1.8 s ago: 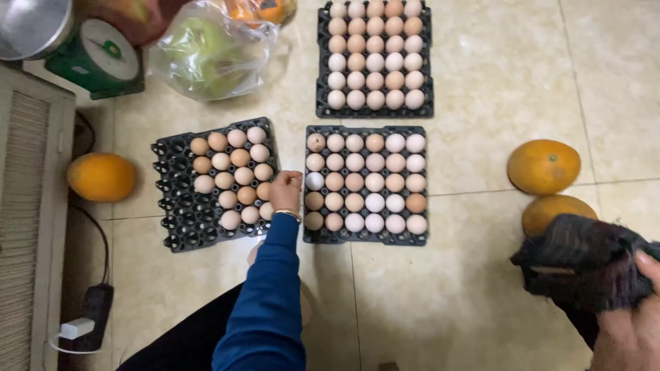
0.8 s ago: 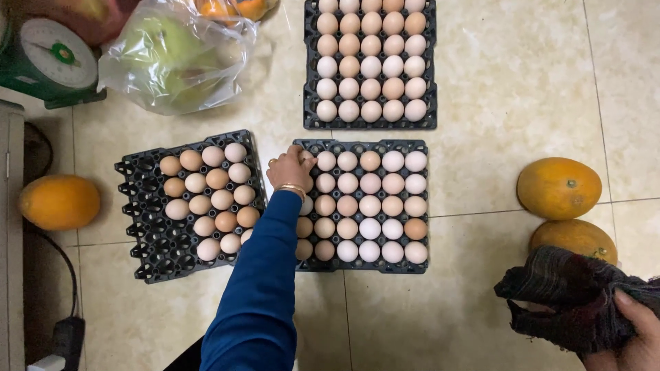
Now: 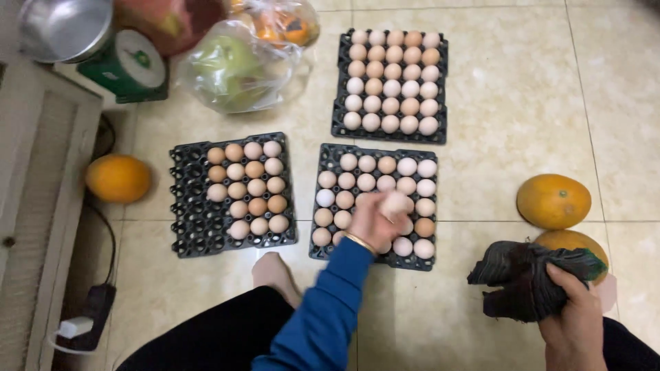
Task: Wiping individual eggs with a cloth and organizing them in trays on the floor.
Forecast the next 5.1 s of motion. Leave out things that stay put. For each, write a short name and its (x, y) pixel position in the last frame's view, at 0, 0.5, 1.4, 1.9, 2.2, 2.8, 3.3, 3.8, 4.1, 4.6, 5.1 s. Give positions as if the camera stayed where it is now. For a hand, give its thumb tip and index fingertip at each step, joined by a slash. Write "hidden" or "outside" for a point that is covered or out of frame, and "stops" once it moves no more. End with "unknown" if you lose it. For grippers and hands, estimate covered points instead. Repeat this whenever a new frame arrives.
light brown egg: (395, 205) (402, 218) (418, 246) (420, 243) (417, 244) (424, 246) (422, 235) (419, 226) (418, 228) (472, 277) (482, 272)
dark plaid cloth: (529, 280) (435, 233) (441, 242) (437, 237) (432, 232) (432, 228) (433, 235) (477, 258) (492, 268) (475, 260) (486, 265)
left hand: (384, 194)/(396, 194) (409, 217)/(428, 221) (413, 220)/(419, 222) (410, 221)/(418, 218) (413, 218)/(418, 215) (414, 225)/(423, 219) (416, 225)/(426, 222) (398, 206)/(428, 214) (400, 208)/(426, 214) (459, 253)/(472, 254) (462, 250)/(474, 254)
right hand: (551, 265)/(558, 246) (431, 251)/(432, 243) (428, 242)/(431, 227) (423, 234)/(427, 224) (418, 241)/(424, 227) (428, 236)/(430, 229) (427, 236)/(426, 225) (482, 251)/(483, 238) (498, 258)/(511, 250) (486, 270)/(499, 275) (496, 259)/(505, 257)

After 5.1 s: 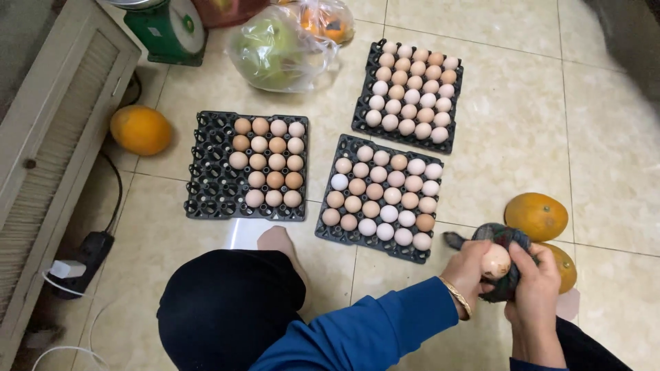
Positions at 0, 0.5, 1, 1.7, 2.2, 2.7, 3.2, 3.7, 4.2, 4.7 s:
light brown egg: (495, 262) (487, 251) (479, 240) (470, 229) (465, 234) (471, 228) (465, 228) (468, 225) (460, 225) hidden
dark plaid cloth: (502, 254) (483, 243) (491, 232) (489, 227) (486, 218) (492, 221) (479, 219) (503, 223) (482, 220) (472, 221)
left hand: (481, 240)/(489, 246) (464, 221)/(472, 223) (467, 223)/(474, 223) (462, 212)/(472, 209) (466, 208)/(474, 210) (466, 209)/(474, 206) (464, 204)/(471, 203) (458, 206)/(472, 204) (455, 204)/(464, 203) (450, 201)/(462, 202)
right hand: (513, 249)/(520, 249) (480, 248)/(493, 246) (493, 222)/(499, 227) (493, 213)/(499, 213) (479, 226)/(491, 222) (484, 217)/(494, 218) (472, 222)/(487, 223) (493, 219)/(505, 220) (471, 225)/(486, 222) (468, 235)/(475, 233)

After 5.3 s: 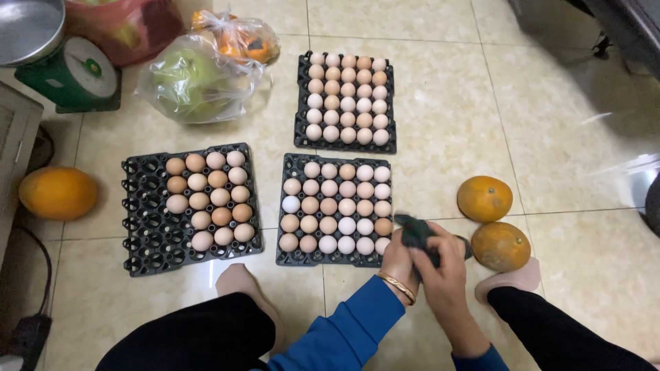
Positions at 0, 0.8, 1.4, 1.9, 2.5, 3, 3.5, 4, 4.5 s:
light brown egg: hidden (413, 238) (408, 239) (412, 234) (407, 231) (412, 230) (403, 227) (400, 222) (415, 241)
dark plaid cloth: (421, 237) (423, 225) (424, 237) (430, 227) (425, 226) (428, 221) (415, 218) (449, 261) (436, 247)
left hand: (408, 224)/(419, 233) (407, 222)/(416, 226) (401, 218)/(416, 218) (401, 216)/(414, 216) (397, 217)/(405, 219) (394, 214)/(403, 214) (394, 208)/(402, 209) (385, 209)/(412, 216) (417, 220)/(428, 231)
right hand: (418, 247)/(424, 245) (425, 220)/(429, 225) (427, 241)/(440, 235) (421, 232)/(432, 230) (416, 228)/(427, 228) (419, 220)/(430, 223) (407, 220)/(421, 222) (469, 245)/(473, 221) (430, 241)/(446, 223)

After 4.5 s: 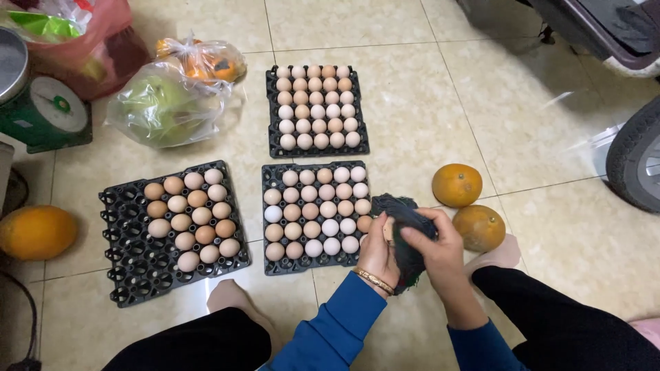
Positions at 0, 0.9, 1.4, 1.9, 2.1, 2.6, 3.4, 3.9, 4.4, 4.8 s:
light brown egg: (389, 230) (397, 234) (392, 229) (396, 223) hidden hidden hidden (391, 218) (403, 220) (398, 223)
dark plaid cloth: (407, 232) (414, 233) (408, 229) (425, 222) (395, 213) (399, 210) (395, 204) (402, 211) (417, 220) (408, 219)
left hand: (388, 209)/(400, 219) (389, 210)/(399, 217) (387, 205)/(398, 214) (381, 204)/(393, 200) (388, 206)/(392, 214) (393, 202)/(390, 211) (389, 206)/(387, 216) (382, 196)/(398, 204) (390, 199)/(395, 215) (387, 201)/(402, 206)
right hand: (401, 227)/(414, 208) (408, 225)/(419, 211) (401, 225)/(413, 211) (431, 217)/(441, 205) (398, 232)/(406, 216) (402, 219)/(413, 207) (399, 228)/(409, 213) (406, 225)/(420, 210) (418, 203)/(432, 195) (406, 214)/(423, 205)

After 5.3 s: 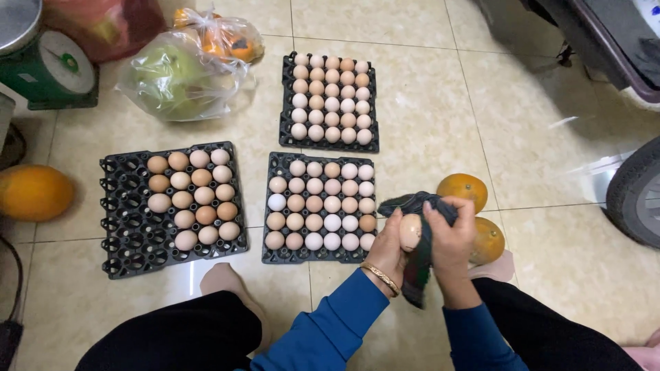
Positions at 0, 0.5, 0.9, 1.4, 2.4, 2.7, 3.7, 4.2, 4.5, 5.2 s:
light brown egg: (410, 232) (412, 235) (408, 236) (401, 231) (394, 225) (394, 226) (396, 229) (397, 226) stops
dark plaid cloth: (424, 232) (427, 233) (419, 235) (410, 226) (416, 223) (397, 222) (409, 224) (409, 223) (409, 222) (414, 225)
left hand: (400, 208)/(412, 214) (396, 210)/(411, 225) (404, 206)/(414, 218) (397, 202)/(408, 219) (385, 198)/(403, 216) (394, 195)/(400, 210) (389, 201)/(400, 210) (394, 203)/(400, 208) (393, 206)/(398, 207) (398, 201)/(398, 203)
right hand: (426, 206)/(442, 202) (430, 211)/(442, 203) (418, 221)/(423, 213) (409, 228)/(418, 220) (417, 237)/(432, 214) (397, 235)/(407, 224) (408, 237)/(419, 227) (406, 238)/(419, 228) (406, 239)/(420, 230) (412, 239)/(424, 229)

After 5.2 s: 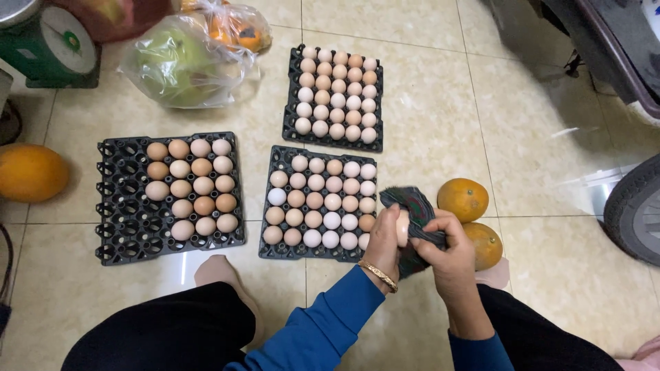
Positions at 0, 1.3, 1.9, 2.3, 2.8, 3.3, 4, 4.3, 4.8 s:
dark plaid cloth: (416, 225) (418, 225) (417, 225) (425, 225) (407, 214) (416, 225) (426, 231) (421, 220) (418, 221)
left hand: (401, 199)/(400, 201) (394, 203)/(408, 211) (395, 201)/(401, 205) (397, 201)/(411, 215) (400, 198)/(412, 210) (398, 206)/(403, 221) (411, 206)/(415, 221) (401, 196)/(409, 216) (403, 201)/(409, 214)
right hand: (413, 238)/(426, 229) (416, 238)/(427, 230) (413, 237)/(426, 230) (421, 238)/(436, 231) (407, 240)/(419, 230) (414, 230)/(425, 222) (428, 218)/(441, 212) (424, 234)/(435, 221) (419, 211)/(428, 207)

